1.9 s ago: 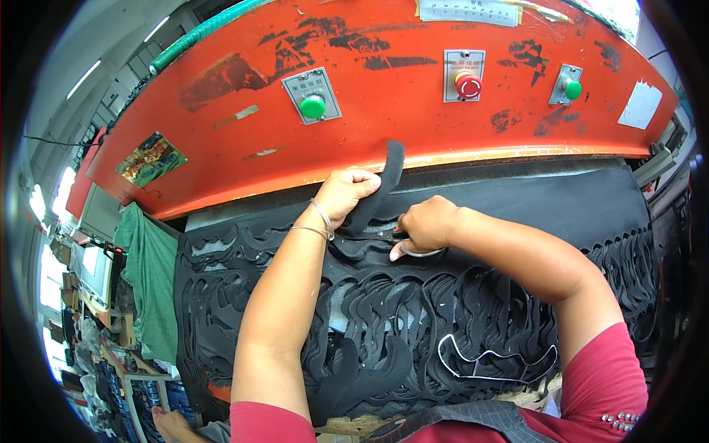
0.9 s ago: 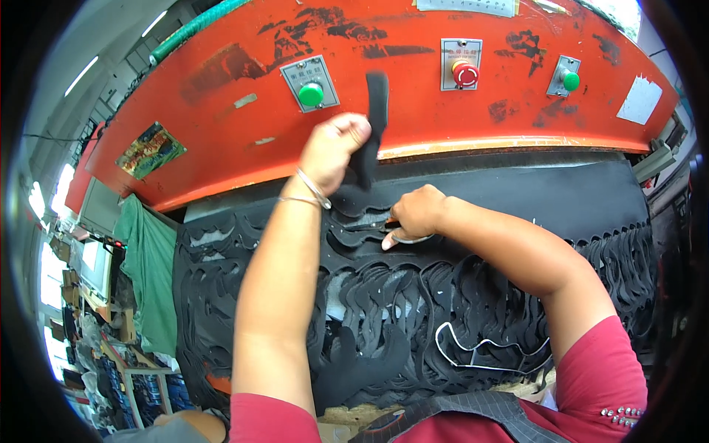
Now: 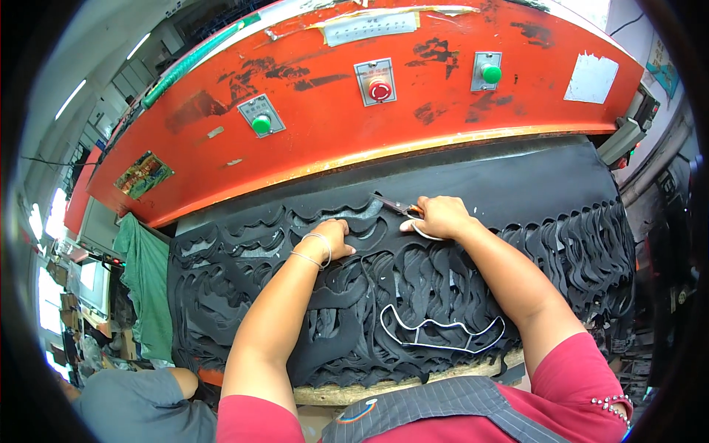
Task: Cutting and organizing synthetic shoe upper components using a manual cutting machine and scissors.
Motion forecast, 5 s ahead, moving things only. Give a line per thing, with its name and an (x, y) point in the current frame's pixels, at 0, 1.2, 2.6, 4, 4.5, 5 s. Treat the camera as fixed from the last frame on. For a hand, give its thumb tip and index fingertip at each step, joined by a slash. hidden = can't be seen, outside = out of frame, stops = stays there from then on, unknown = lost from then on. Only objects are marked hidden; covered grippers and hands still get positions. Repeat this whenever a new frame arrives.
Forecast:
metal scissors: (408, 212) (357, 241) (330, 240) (335, 243) (328, 247) (326, 248)
curved black fabric piece: (369, 237) (344, 215) (333, 215) (333, 210) (347, 213) (351, 211)
left hand: (353, 254)/(346, 234) (334, 217)/(331, 216) (331, 206)/(331, 205) (331, 203)/(330, 202) (340, 210)/(339, 208) (343, 209)/(342, 208)
right hand: (403, 229)/(426, 213) (363, 264)/(381, 231) (321, 253)/(357, 241) (326, 256)/(363, 245) (314, 258)/(351, 247) (314, 260)/(346, 243)

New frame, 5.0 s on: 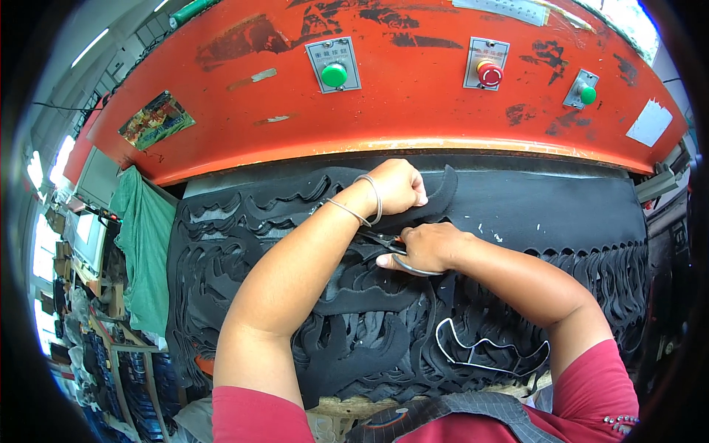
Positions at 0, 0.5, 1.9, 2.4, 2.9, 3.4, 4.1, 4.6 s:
metal scissors: (392, 247) (448, 256) (440, 269) (477, 282) (524, 292) (501, 286) (280, 209) (320, 220)
curved black fabric piece: (430, 207) (370, 259) (429, 289) (336, 361) hidden hidden (350, 354) (350, 354)
left hand: (421, 203)/(417, 201) (360, 282)/(359, 279) (405, 347)/(406, 345) (323, 421)/(322, 412) unknown
right hand: (381, 263)/(411, 242) (448, 282)/(471, 257) (438, 297)/(453, 263) (485, 309)/(497, 271) (524, 300)/(539, 287) (495, 306)/(516, 285) (283, 247)/(310, 216) (316, 247)/(329, 220)

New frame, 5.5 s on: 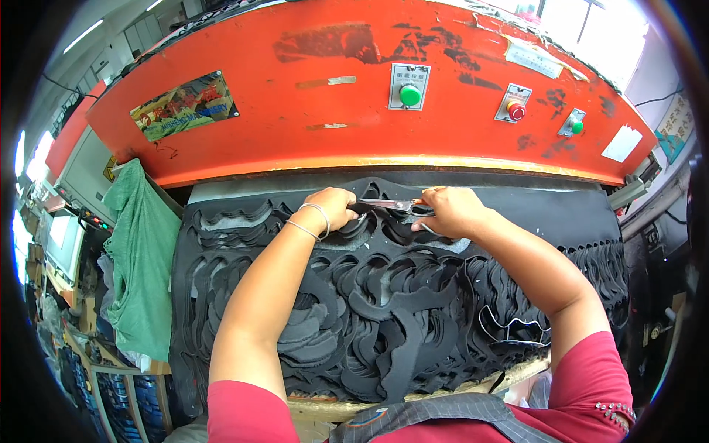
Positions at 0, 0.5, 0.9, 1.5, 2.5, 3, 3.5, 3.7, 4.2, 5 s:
metal scissors: (403, 206) (405, 186) (374, 190) (338, 176) (307, 200) (314, 202) (321, 198) (319, 199) (316, 206) (315, 209)
curved black fabric piece: (354, 208) (352, 190) (347, 188) (285, 174) (304, 176) (288, 171) (320, 178) (319, 179) (320, 184) (314, 196)
left hand: (354, 215)/(346, 211) (346, 193)/(342, 196) (345, 191)/(340, 193) (289, 148)/(293, 153) (311, 156)/(315, 161) (294, 152)/(299, 152) (299, 197)/(292, 195) (297, 194)/(295, 191) (297, 201)/(293, 201) (297, 206)/(286, 205)
right hand: (412, 230)/(426, 208) (416, 215)/(433, 181) (387, 214)/(402, 182) (355, 198)/(368, 161) (321, 223)/(334, 193) (324, 225)/(338, 197) (329, 220)/(351, 186) (328, 217)/(347, 181) (323, 224)/(345, 194) (313, 217)/(350, 216)

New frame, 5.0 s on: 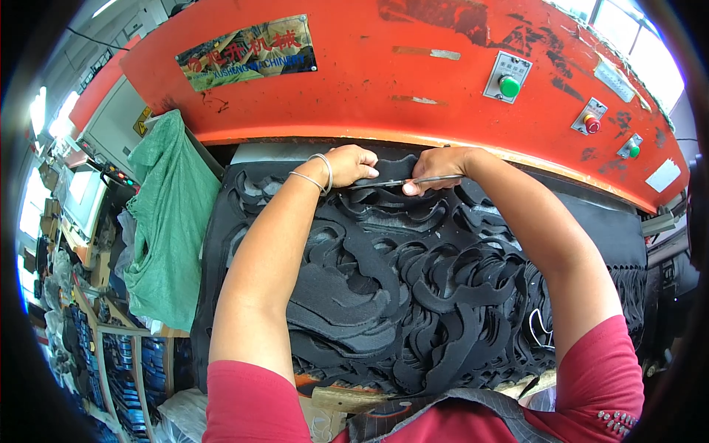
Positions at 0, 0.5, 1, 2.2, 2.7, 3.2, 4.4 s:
metal scissors: (399, 183) (400, 185) (455, 174) (408, 201) (398, 199) hidden hidden
curved black fabric piece: (393, 168) (395, 167) (404, 162) (362, 289) (362, 289) hidden hidden
curved black fabric piece: hidden hidden hidden (380, 157) (377, 123) (336, 310) hidden
left hand: (374, 177)/(361, 174) (375, 177)/(366, 176) (348, 177)/(329, 171) (366, 173)/(365, 163) (376, 138)/(365, 146) (293, 313)/(289, 296) (497, 375)/(507, 335)
right hand: (400, 192)/(432, 196) (404, 202)/(428, 186) (460, 203)/(473, 175) (419, 233)/(433, 196) (399, 241)/(417, 212) (627, 68)/(611, 53) (515, 305)/(509, 294)

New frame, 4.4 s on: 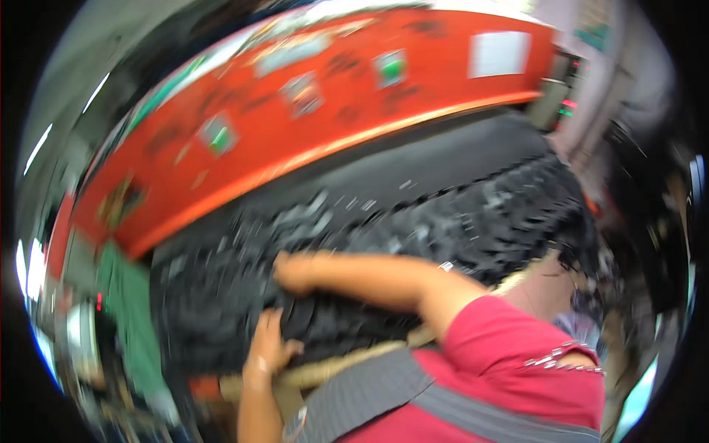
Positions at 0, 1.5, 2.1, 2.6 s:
bunch of black fabric pieces: (238, 305) (185, 364) (181, 366) (175, 395)
left hand: (300, 348)/(281, 311) (179, 364)/(193, 362) (183, 370)/(192, 369) (205, 409)/(198, 389)
right hand: (294, 287)/(290, 280) (179, 351)/(190, 328) (180, 366)/(194, 336) (206, 407)/(189, 386)

